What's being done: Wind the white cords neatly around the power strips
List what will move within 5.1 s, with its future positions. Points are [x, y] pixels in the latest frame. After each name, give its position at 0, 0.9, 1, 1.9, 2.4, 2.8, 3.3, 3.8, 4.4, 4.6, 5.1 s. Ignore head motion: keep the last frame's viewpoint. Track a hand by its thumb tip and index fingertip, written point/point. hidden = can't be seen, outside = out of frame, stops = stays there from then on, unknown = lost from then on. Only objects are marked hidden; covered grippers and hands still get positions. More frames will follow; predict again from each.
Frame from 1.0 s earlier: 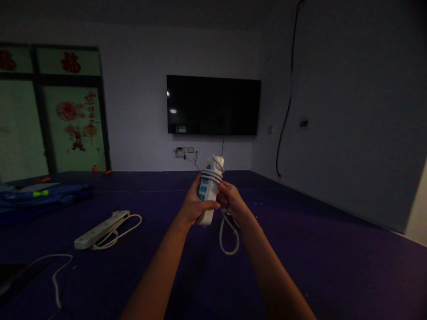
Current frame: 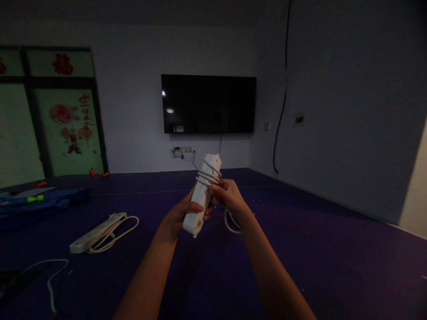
white power strip with blue sockets and cord: [202, 194] [201, 190] [201, 190] [202, 196] [205, 186] [201, 184] [195, 187] [196, 187] [203, 188] [202, 192] [203, 192]
left hand: [203, 210]/[215, 186] [194, 178]/[207, 183] [193, 177]/[207, 183] [193, 179]/[212, 197] [218, 205]/[194, 167] [207, 195]/[190, 166] [205, 198]/[186, 167] [207, 195]/[191, 167] [208, 198]/[209, 176] [202, 201]/[211, 181] [198, 196]/[215, 191]
right hand: [208, 188]/[211, 193] [203, 187]/[202, 187] [204, 189]/[202, 186] [209, 193]/[208, 191] [206, 183]/[207, 184] [202, 187]/[202, 182] [215, 206]/[209, 201] [217, 184]/[219, 198] [216, 183]/[214, 191] [213, 185]/[209, 183] [211, 184]/[217, 192]

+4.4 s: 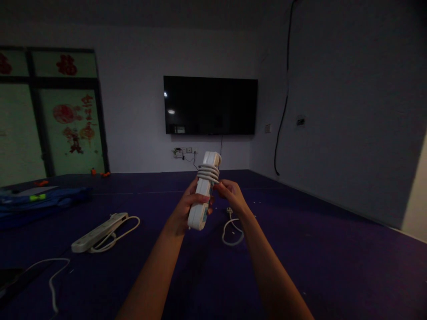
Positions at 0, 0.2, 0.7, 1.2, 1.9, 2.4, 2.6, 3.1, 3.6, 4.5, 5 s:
white power strip with blue sockets and cord: [204, 189] [204, 193] [205, 194] [211, 183] [208, 179] [212, 185] [207, 183] [204, 184] [201, 187] [208, 188] [207, 191]
left hand: [209, 200]/[211, 178] [204, 203]/[213, 182] [200, 198]/[216, 193] [218, 207]/[200, 169] [214, 201]/[195, 167] [221, 207]/[217, 183] [212, 205]/[215, 188] [200, 200]/[211, 189] [194, 202]/[208, 197] [202, 188]/[210, 193] [200, 182]/[211, 191]
right hand: [217, 184]/[215, 192] [214, 187]/[210, 184] [213, 185]/[218, 194] [212, 179]/[213, 178] [216, 180]/[215, 174] [217, 180]/[226, 173] [218, 180]/[231, 177] [223, 178]/[217, 192] [217, 179]/[213, 177] [215, 192]/[212, 188] [216, 197]/[208, 187]

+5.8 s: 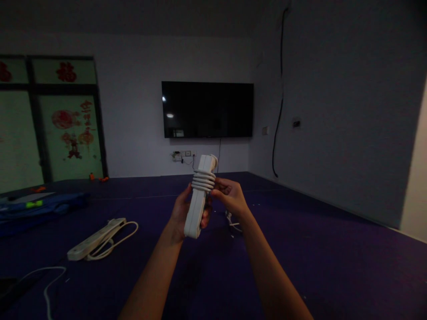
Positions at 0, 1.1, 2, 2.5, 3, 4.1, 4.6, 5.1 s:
white power strip with blue sockets and cord: [201, 195] [212, 184] [199, 182] [206, 180] [210, 189] [209, 189] [211, 187] [205, 185]
left hand: [192, 184]/[211, 203] [215, 210]/[203, 174] [208, 201]/[187, 172] [215, 199]/[198, 174] [220, 200]/[202, 180] [202, 196]/[211, 190] [217, 214]/[198, 172] [207, 208]/[197, 176]
right hand: [209, 193]/[206, 186] [210, 184]/[219, 194] [209, 182]/[205, 177] [216, 179]/[210, 181] [219, 181]/[214, 173] [214, 186]/[214, 184] [209, 182]/[211, 179] [208, 191]/[207, 183]

